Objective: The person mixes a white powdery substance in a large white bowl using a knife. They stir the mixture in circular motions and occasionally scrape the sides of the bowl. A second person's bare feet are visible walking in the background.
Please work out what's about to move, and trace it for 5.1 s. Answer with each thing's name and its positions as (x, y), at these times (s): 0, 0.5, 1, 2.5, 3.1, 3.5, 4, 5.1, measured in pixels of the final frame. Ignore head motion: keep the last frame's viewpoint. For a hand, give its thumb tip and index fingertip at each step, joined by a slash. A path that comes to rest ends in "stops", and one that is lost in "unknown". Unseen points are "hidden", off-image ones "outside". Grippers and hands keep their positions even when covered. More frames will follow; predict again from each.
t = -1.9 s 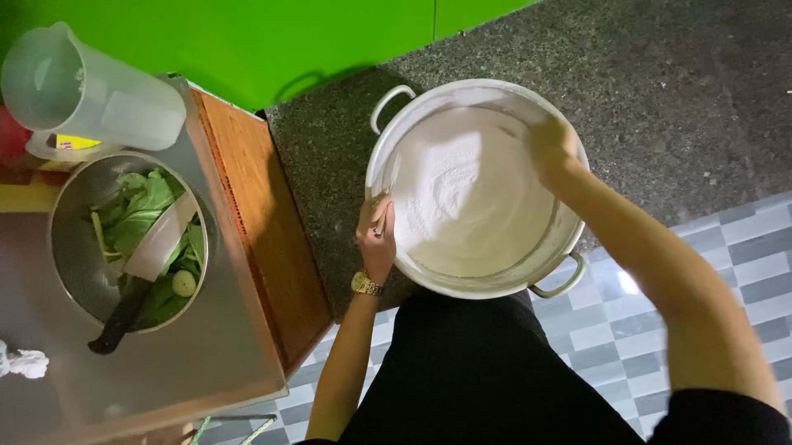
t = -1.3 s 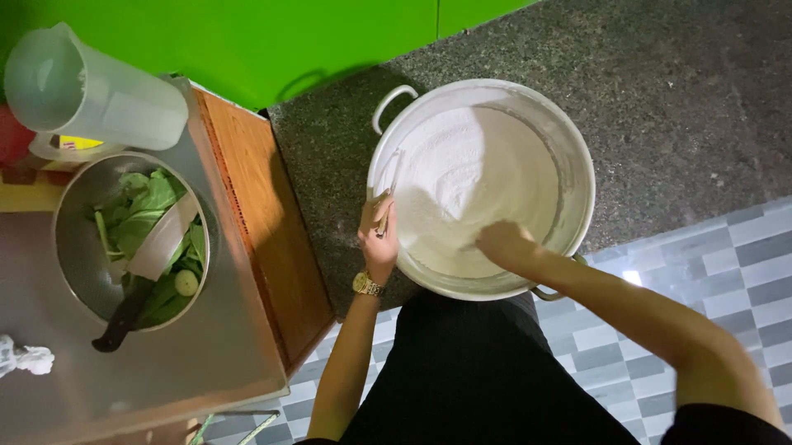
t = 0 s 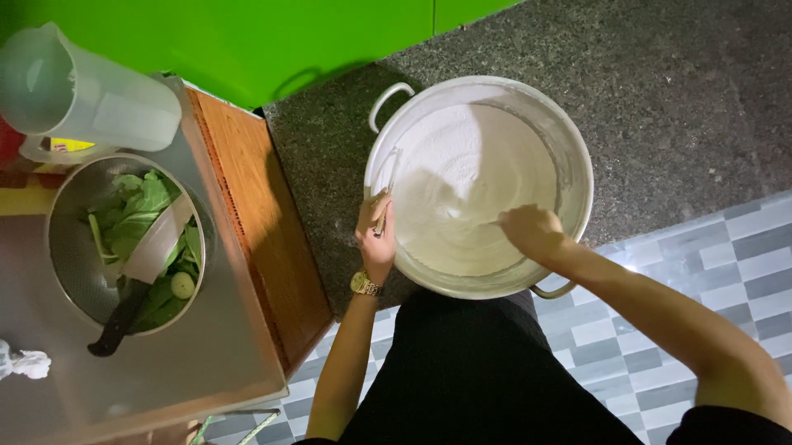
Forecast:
metal stirring utensil: (493, 222) (456, 178) (518, 180) (471, 200) (497, 193) (475, 218) (454, 185) (478, 225)
right hand: (513, 225)/(518, 236) (475, 180)/(481, 195) (537, 192)/(541, 198) (490, 203)/(499, 213) (515, 200)/(522, 208) (498, 220)/(500, 228) (474, 191)/(481, 205) (501, 229)/(505, 237)

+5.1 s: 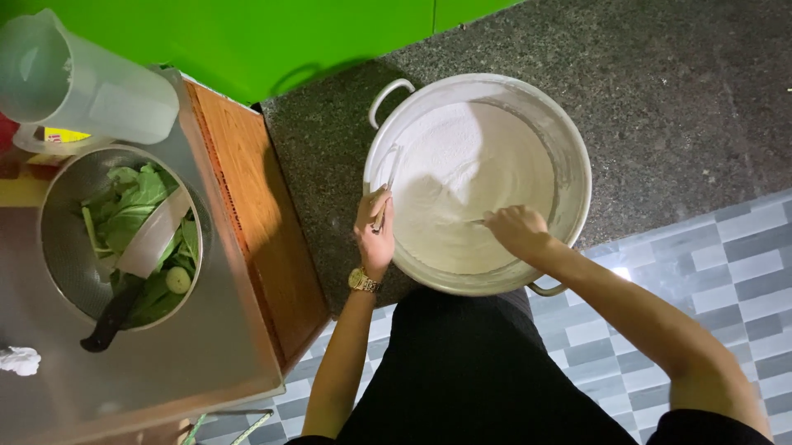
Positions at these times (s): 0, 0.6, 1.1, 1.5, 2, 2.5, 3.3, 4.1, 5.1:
metal stirring utensil: (478, 221) (449, 173) (513, 165) (502, 227) (438, 212) (442, 169) (522, 152) (486, 234) (448, 144)
right hand: (500, 225)/(504, 233) (470, 178)/(474, 192) (543, 173)/(544, 185) (517, 228)/(527, 236) (458, 212)/(458, 216) (458, 172)/(468, 186) (549, 163)/(550, 172) (508, 237)/(511, 245) (472, 154)/(469, 159)

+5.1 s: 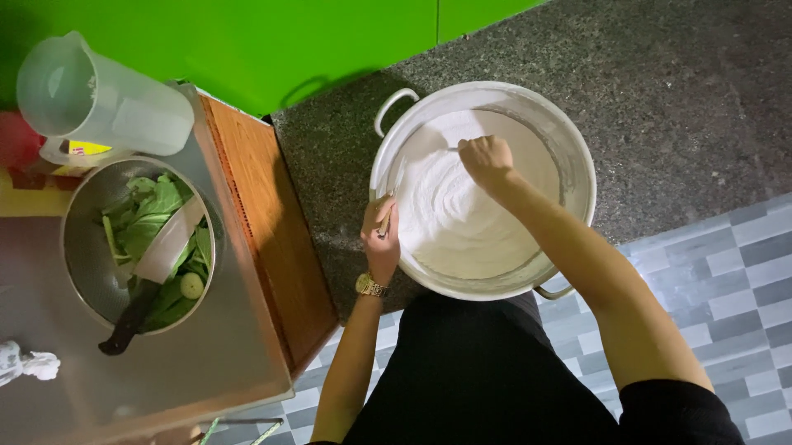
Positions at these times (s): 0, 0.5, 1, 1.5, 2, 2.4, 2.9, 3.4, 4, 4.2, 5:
metal stirring utensil: (453, 148) (502, 136) (539, 193) (485, 246) (430, 199) (460, 137) (532, 150) (523, 224) (429, 226) (418, 200) (524, 166)
right hand: (477, 157)/(474, 163) (530, 146)/(529, 156) (565, 204)/(567, 203) (503, 248)/(508, 250) (458, 202)/(450, 202) (492, 153)/(473, 148) (555, 168)/(550, 176) (537, 229)/(535, 222) (454, 223)/(441, 226) (453, 208)/(433, 206) (544, 183)/(543, 189)

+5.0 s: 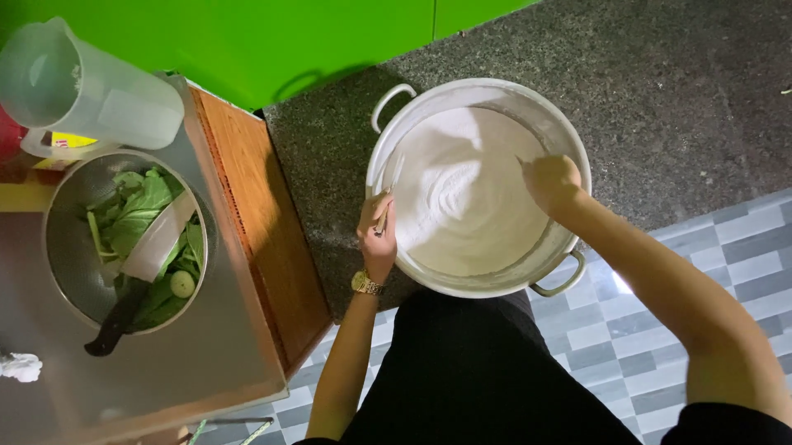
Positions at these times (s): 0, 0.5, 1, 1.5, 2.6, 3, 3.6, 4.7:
metal stirring utensil: (521, 163) (501, 234) (456, 223) (449, 163) (513, 220) (501, 224) (462, 220) (505, 166)
right hand: (540, 180)/(539, 187) (521, 234)/(524, 241) (464, 221)/(467, 222) (479, 176)/(452, 164) (539, 227)/(541, 236) (530, 229)/(524, 232) (483, 226)/(470, 221) (530, 184)/(523, 183)

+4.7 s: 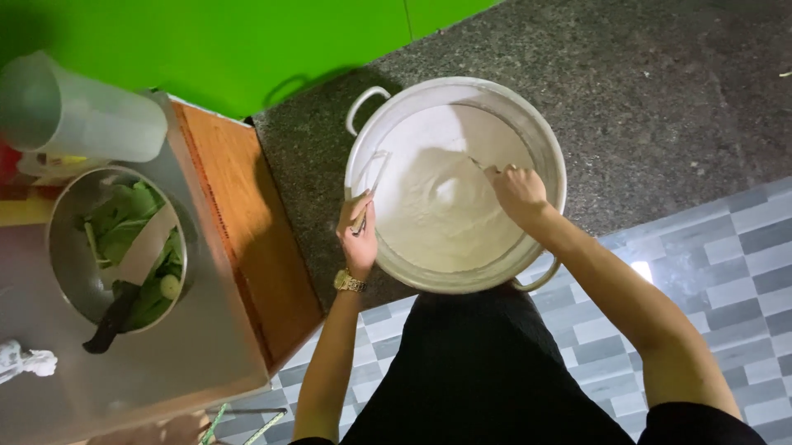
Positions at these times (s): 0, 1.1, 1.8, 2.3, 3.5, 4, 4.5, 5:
metal stirring utensil: (480, 166) (466, 166) (495, 188) (483, 175) (500, 165) (482, 189) (504, 166) (482, 200)
flat powder-coated metal utensil: (370, 195) (407, 186) (405, 183) stops
left hand: (370, 202)/(372, 196) (410, 192)/(409, 185) stops
right hand: (505, 182)/(499, 181) (502, 176)/(473, 165) (521, 194)/(511, 192) (515, 191)/(492, 179) (524, 184)/(504, 168) (509, 198)/(495, 189) (531, 183)/(514, 171) (517, 207)/(495, 202)

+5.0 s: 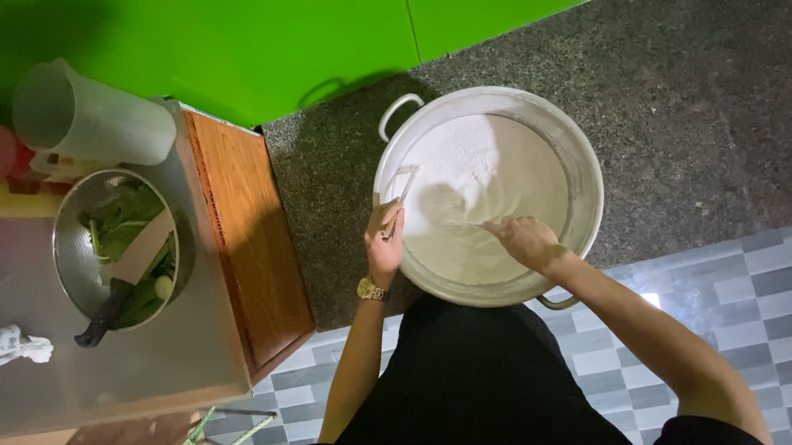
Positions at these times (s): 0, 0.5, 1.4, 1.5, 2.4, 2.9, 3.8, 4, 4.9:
metal stirring utensil: (476, 225) (447, 204) (505, 167) (511, 173) (473, 237) (495, 176) (472, 195) (490, 182) (503, 200)
right hand: (511, 235)/(489, 228) (484, 208)/(455, 202) (535, 182)/(519, 176) (540, 190)/(530, 185) (500, 233)/(478, 235) (529, 192)/(512, 186) (508, 215)/(504, 220) (524, 201)/(521, 206) (538, 214)/(530, 215)

